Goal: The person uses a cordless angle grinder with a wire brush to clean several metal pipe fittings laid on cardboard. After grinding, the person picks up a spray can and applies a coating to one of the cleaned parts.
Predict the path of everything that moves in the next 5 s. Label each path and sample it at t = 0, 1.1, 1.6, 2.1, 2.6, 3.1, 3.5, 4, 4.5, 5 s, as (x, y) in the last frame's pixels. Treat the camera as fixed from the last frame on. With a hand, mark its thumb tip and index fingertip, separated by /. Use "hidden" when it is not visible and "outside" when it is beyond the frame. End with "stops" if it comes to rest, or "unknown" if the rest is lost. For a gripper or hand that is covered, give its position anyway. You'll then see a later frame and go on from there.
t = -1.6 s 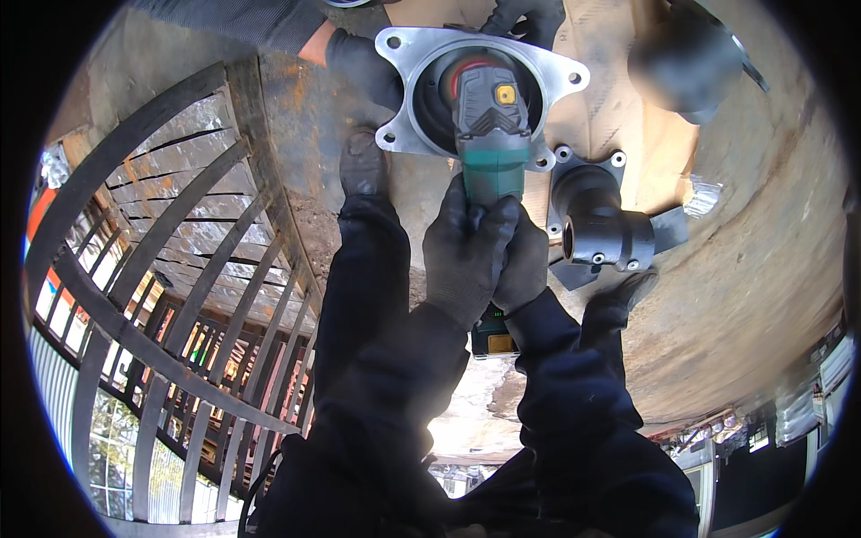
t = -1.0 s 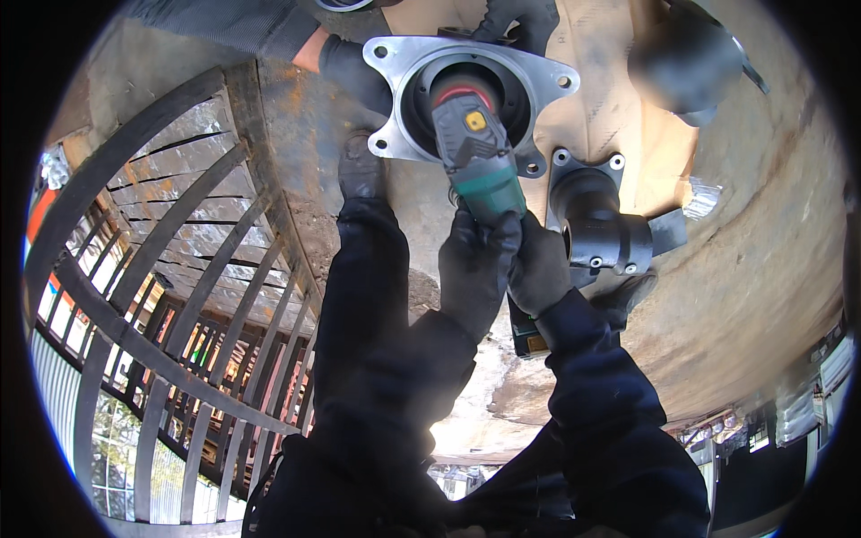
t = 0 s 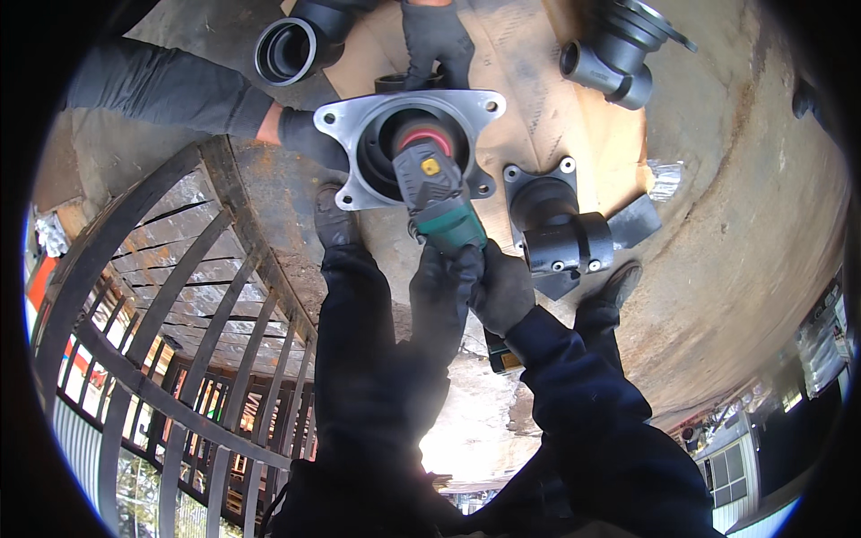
green cordless angle grinder with wire brush: (457, 235) (456, 226) (458, 224) (455, 222) (457, 220) (456, 242) (508, 317) (659, 342) (660, 335) (634, 321)
left hand: (465, 253)/(459, 231) (465, 251)/(452, 224) (460, 245)/(440, 217) (463, 240)/(446, 216) (469, 234)/(455, 214) (466, 264)/(455, 241) (522, 340)/(512, 311) (583, 347)/(588, 320) (546, 281)/(534, 251) (644, 304)/(632, 314)
right hand: (454, 269)/(475, 255) (441, 257)/(456, 247) (442, 257)/(447, 249) (444, 252)/(449, 245) (443, 243)/(453, 241) (451, 286)/(474, 261) (499, 354)/(513, 318) (645, 350)/(638, 342) (659, 342)/(645, 333) (641, 324)/(621, 333)

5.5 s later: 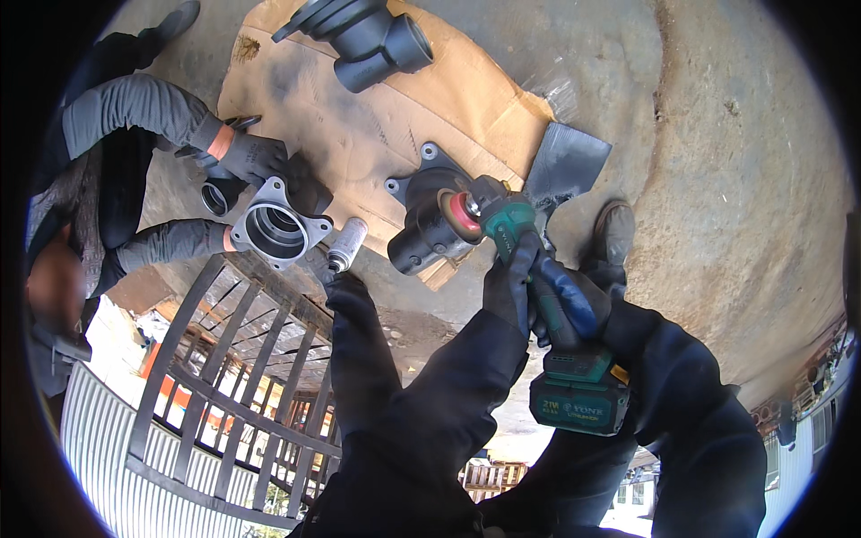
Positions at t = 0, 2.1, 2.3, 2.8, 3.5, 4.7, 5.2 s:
green cordless angle grinder with wire brush: (535, 280) (589, 305) (595, 299) (608, 300) (520, 265) (594, 300) (608, 302)
black flanged metal pipe fitting: (433, 213) (439, 212) (438, 210) (431, 205) (443, 173) stops
left hand: (527, 240)/(543, 255) (376, 252)/(395, 242) (378, 250)/(398, 239) (383, 219)/(413, 196) (536, 286)/(519, 256) (422, 259)/(385, 234) (426, 237)/(420, 215)
right hand: (546, 255)/(523, 293) (595, 310)/(561, 310) (600, 307)/(572, 302) (617, 304)/(586, 293) (517, 289)/(514, 280) (569, 316)/(571, 300) (587, 315)/(585, 299)

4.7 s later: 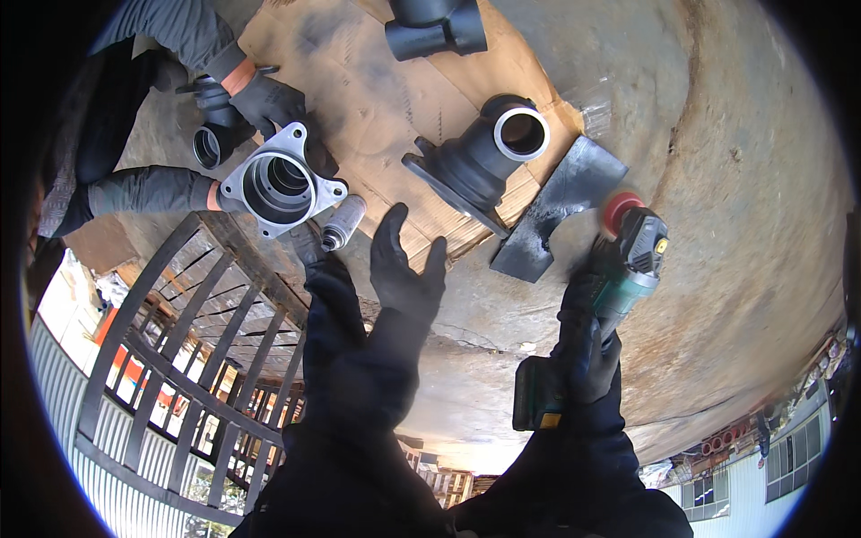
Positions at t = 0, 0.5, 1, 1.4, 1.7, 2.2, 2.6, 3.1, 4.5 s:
green cordless angle grinder with wire brush: (608, 307) (620, 310) (622, 307) (618, 300) (620, 299) (634, 300) (649, 293) (639, 293) (596, 241)
black flanged metal pipe fitting: (478, 159) (478, 159) (478, 160) (478, 146) (477, 170) (453, 173) (447, 175) (438, 175) (438, 175)
left hand: (442, 244)/(406, 211) (439, 225)/(433, 202) (472, 188)/(481, 177) (474, 180)/(475, 163) (455, 201)/(456, 189) (469, 186)/(475, 160) (444, 277)/(461, 221) (447, 297)/(433, 268) (566, 209)/(585, 229)
right hand: (585, 320)/(585, 305) (602, 321)/(597, 306) (609, 316)/(587, 312) (605, 309)/(577, 311) (605, 310)/(582, 303) (620, 311)/(600, 297) (630, 302)/(613, 292) (612, 306)/(603, 302) (597, 208)/(567, 239)

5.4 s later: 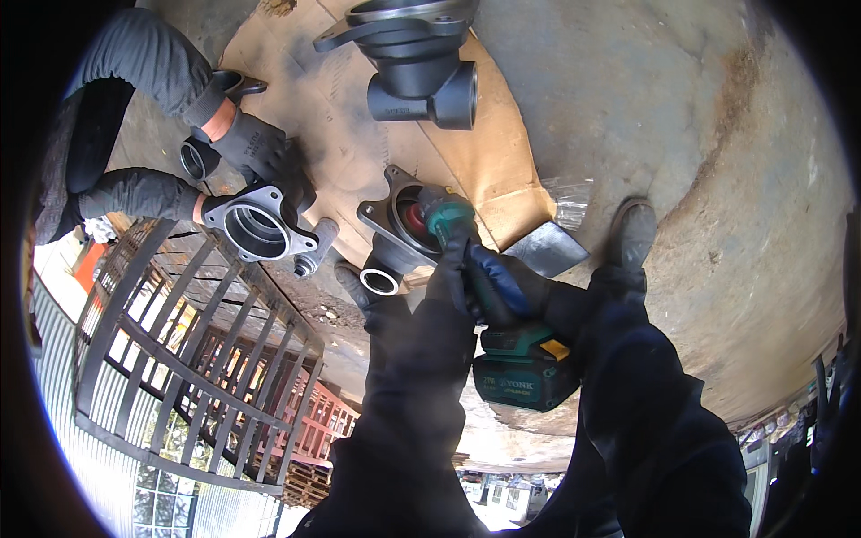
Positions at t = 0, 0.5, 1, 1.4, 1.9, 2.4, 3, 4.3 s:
green cordless angle grinder with wire brush: (482, 285) (473, 285) (474, 280) (486, 287) (477, 280) (483, 273) (486, 264) (516, 314)
left hand: (454, 235)/(473, 239) (450, 251)/(482, 266) (463, 247)/(483, 272) (472, 253)/(486, 278) (463, 250)/(475, 270) (472, 243)/(487, 272) (473, 227)/(487, 257) (504, 310)/(517, 310)
right hand: (469, 243)/(452, 276) (468, 257)/(451, 287) (480, 250)/(456, 269) (486, 264)/(467, 281) (475, 257)/(454, 269) (489, 250)/(460, 260) (491, 240)/(464, 251) (509, 326)/(498, 325)

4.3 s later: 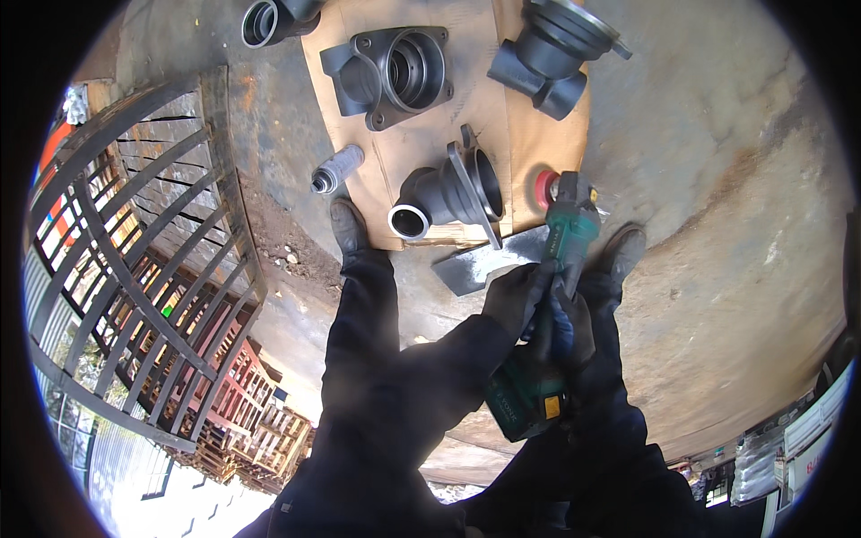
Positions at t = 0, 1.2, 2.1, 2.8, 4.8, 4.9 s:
green cordless angle grinder with wire brush: (556, 278) (616, 328) (675, 265) (664, 196) (654, 199) (654, 199)
black flanged metal pipe fitting: (447, 192) (478, 216) (473, 199) stops
black sheet with curved cutout: (495, 258) (495, 258) (495, 258) (511, 245) (290, 285) (293, 282)
left hand: (548, 271)/(548, 278) (468, 214)/(447, 210) (403, 289)/(404, 277) (461, 285)/(434, 278) (352, 339)/(355, 332) (347, 338)/(351, 332)
right hand: (553, 285)/(536, 285) (604, 333)/(595, 315) (654, 260)/(659, 264) (645, 192)/(678, 185) (350, 240)/(369, 196) (338, 221)/(350, 177)

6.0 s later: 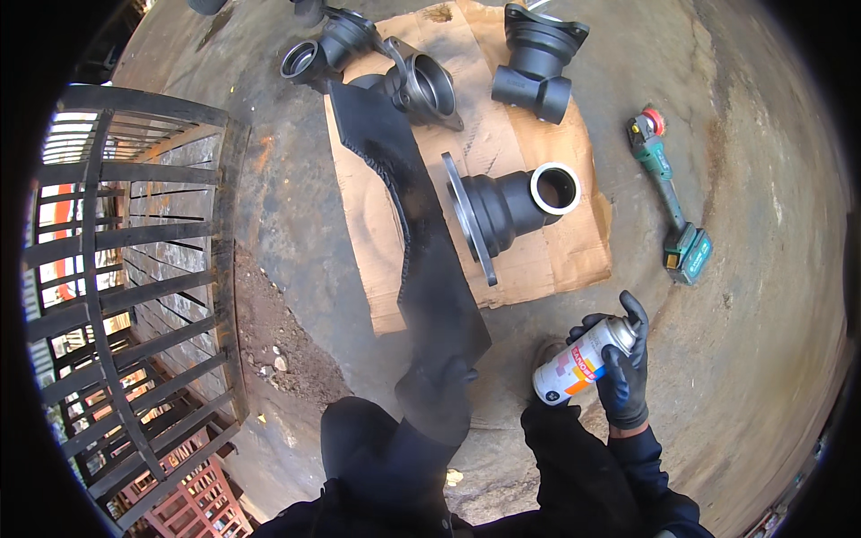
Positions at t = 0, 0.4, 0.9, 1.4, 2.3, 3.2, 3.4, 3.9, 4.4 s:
black sheet with curved cutout: (420, 229) (446, 239) (453, 242) (461, 246) (467, 245) (462, 248) stops
aerosol spray can: (581, 363) (583, 363) (581, 365) (584, 363) (580, 314) (585, 322) (579, 320) (552, 311) (551, 292)
left hand: (454, 366)/(450, 343) (480, 387)/(467, 358) (482, 398)/(473, 371) (498, 392)/(487, 367) (494, 398)/(489, 369) stops
right hand: (606, 347)/(620, 296) (607, 344)/(620, 293) (602, 346)/(615, 296) (607, 338)/(621, 288) (573, 299)/(591, 228) (584, 298)/(586, 239) (561, 311)/(570, 246) (538, 320)/(533, 269) (536, 295)/(532, 244)

